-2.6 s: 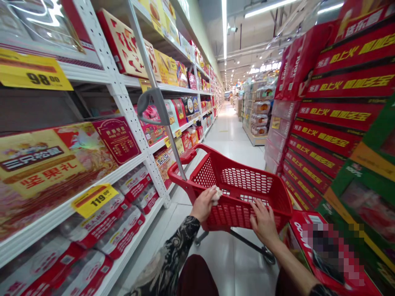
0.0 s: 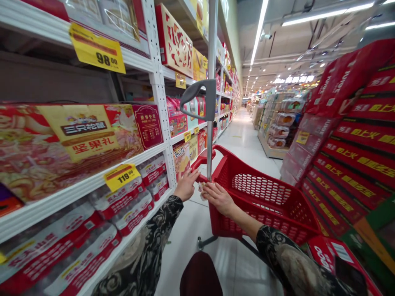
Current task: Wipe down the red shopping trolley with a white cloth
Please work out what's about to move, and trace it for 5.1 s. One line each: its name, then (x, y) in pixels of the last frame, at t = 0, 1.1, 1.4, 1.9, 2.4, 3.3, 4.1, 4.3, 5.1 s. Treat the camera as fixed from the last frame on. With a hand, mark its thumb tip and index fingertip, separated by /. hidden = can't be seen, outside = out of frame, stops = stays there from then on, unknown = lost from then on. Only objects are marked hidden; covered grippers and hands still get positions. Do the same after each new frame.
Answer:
red shopping trolley: (253, 197) (261, 204) (252, 201) (246, 194) (251, 193) (271, 186) (281, 192) (277, 191) (275, 188)
white cloth: (204, 191) (220, 189) (251, 202) (263, 200) (268, 194) (280, 194) (327, 200) (313, 197) (294, 191)
left hand: (190, 186)/(200, 173) (205, 192)/(204, 177) (206, 188)/(204, 176) (212, 190)/(206, 177) (230, 200)/(222, 190) (265, 205)/(258, 194) (271, 192)/(263, 175) (257, 190)/(249, 174) (266, 202)/(255, 183)
right hand: (208, 197)/(202, 194) (226, 199)/(219, 193) (259, 213)/(252, 204) (270, 210)/(264, 201) (272, 203)/(266, 194) (283, 204)/(277, 192) (332, 212)/(324, 199) (316, 211)/(307, 197) (290, 208)/(284, 192)

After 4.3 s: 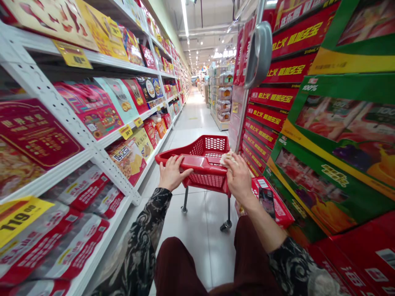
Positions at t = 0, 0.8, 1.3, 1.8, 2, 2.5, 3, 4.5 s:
red shopping trolley: (204, 163) (200, 162) (197, 162) (196, 167) (198, 166) (195, 168) (193, 168) (193, 165)
white cloth: (225, 159) (212, 159) (200, 157) (201, 163) (194, 164) (190, 166) (182, 168) (216, 157)
left hand: (190, 168)/(183, 156) (196, 176)/(186, 163) (189, 179)/(188, 164) (205, 174)/(206, 156) (195, 173)/(196, 159) (187, 176)/(190, 167) (178, 179)/(181, 170) (207, 177)/(203, 159)
right hand: (228, 169)/(222, 160) (210, 174)/(204, 163) (203, 170)/(196, 159) (211, 159)/(209, 147) (212, 166)/(209, 156) (208, 169)/(206, 159) (207, 171)/(204, 161) (215, 168)/(213, 151)

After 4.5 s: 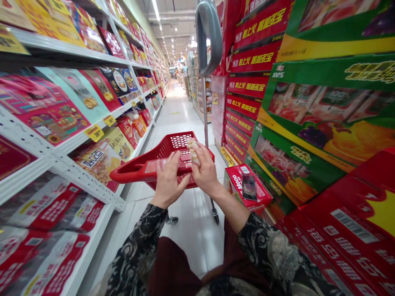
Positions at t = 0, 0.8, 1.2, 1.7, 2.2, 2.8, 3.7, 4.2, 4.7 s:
red shopping trolley: (170, 162) (172, 158) (173, 158) (174, 159) (172, 159) (173, 156) (186, 151) (184, 153) (182, 153)
white cloth: (193, 150) (186, 158) (206, 148) (200, 148) (198, 147) (191, 159) (174, 152) (170, 159) (165, 159)
left hand: (187, 172)/(181, 154) (177, 170)/(172, 160) (177, 170)/(173, 159) (178, 170)/(175, 160) (174, 170)/(171, 160) (189, 167)/(189, 150) (176, 159)/(175, 145) (176, 163)/(173, 151) (168, 163)/(166, 151)
right hand: (193, 162)/(190, 145) (191, 171)/(182, 163) (207, 159)/(200, 148) (202, 160)/(195, 151) (196, 157)/(192, 149) (203, 168)/(202, 151) (252, 182)/(250, 175) (198, 159)/(195, 151) (197, 161)/(193, 151)

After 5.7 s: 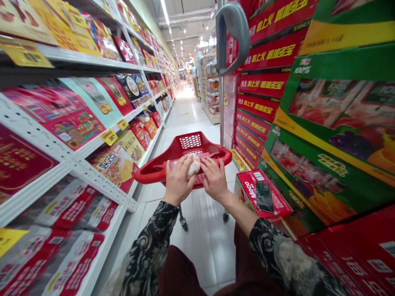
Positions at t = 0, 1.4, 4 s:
red shopping trolley: (187, 160) (185, 163) (180, 171)
white cloth: (194, 165) (176, 175) (195, 169)
left hand: (192, 173)/(192, 159) (175, 183)/(176, 168) (195, 174)/(195, 162)
right hand: (206, 176)/(198, 163) (193, 161)/(192, 153) (206, 170)/(209, 163)

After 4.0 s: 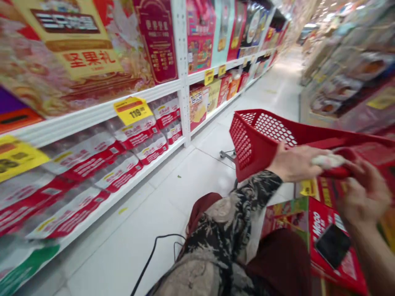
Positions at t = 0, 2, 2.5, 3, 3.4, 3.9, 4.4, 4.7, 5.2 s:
red shopping trolley: (296, 150) hidden (333, 152) (366, 153) (345, 151) (324, 151) (293, 152) (311, 153) (282, 151)
white cloth: (327, 161) hidden hidden hidden (309, 155) (326, 167) (277, 150) (342, 155) outside

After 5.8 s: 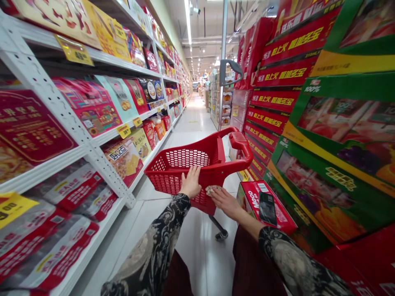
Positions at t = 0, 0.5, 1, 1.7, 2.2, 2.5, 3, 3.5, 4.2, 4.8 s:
red shopping trolley: (194, 171) (197, 172) (195, 174) (196, 176) (197, 176) (195, 177) (197, 175) (201, 178) stops
white cloth: (211, 191) (216, 177) (222, 169) (225, 176) (250, 154) (217, 167) (227, 165) (209, 187) (199, 191) (195, 210)
left hand: (198, 185)/(200, 166) (198, 186)/(202, 167) (200, 188)/(203, 170) (197, 191)/(198, 173) (194, 189)/(192, 172) (193, 190)/(191, 174) (187, 192)/(185, 175) (181, 196)/(182, 178) (194, 200)/(194, 186) (198, 198)/(200, 196)
right hand: (217, 200)/(210, 197) (220, 189)/(212, 186) (228, 184)/(219, 179) (230, 186)/(221, 180) (249, 165)/(243, 154) (218, 175)/(212, 169) (226, 174)/(219, 165) (213, 197)/(205, 193) (204, 196)/(200, 185) (197, 221)/(191, 203)

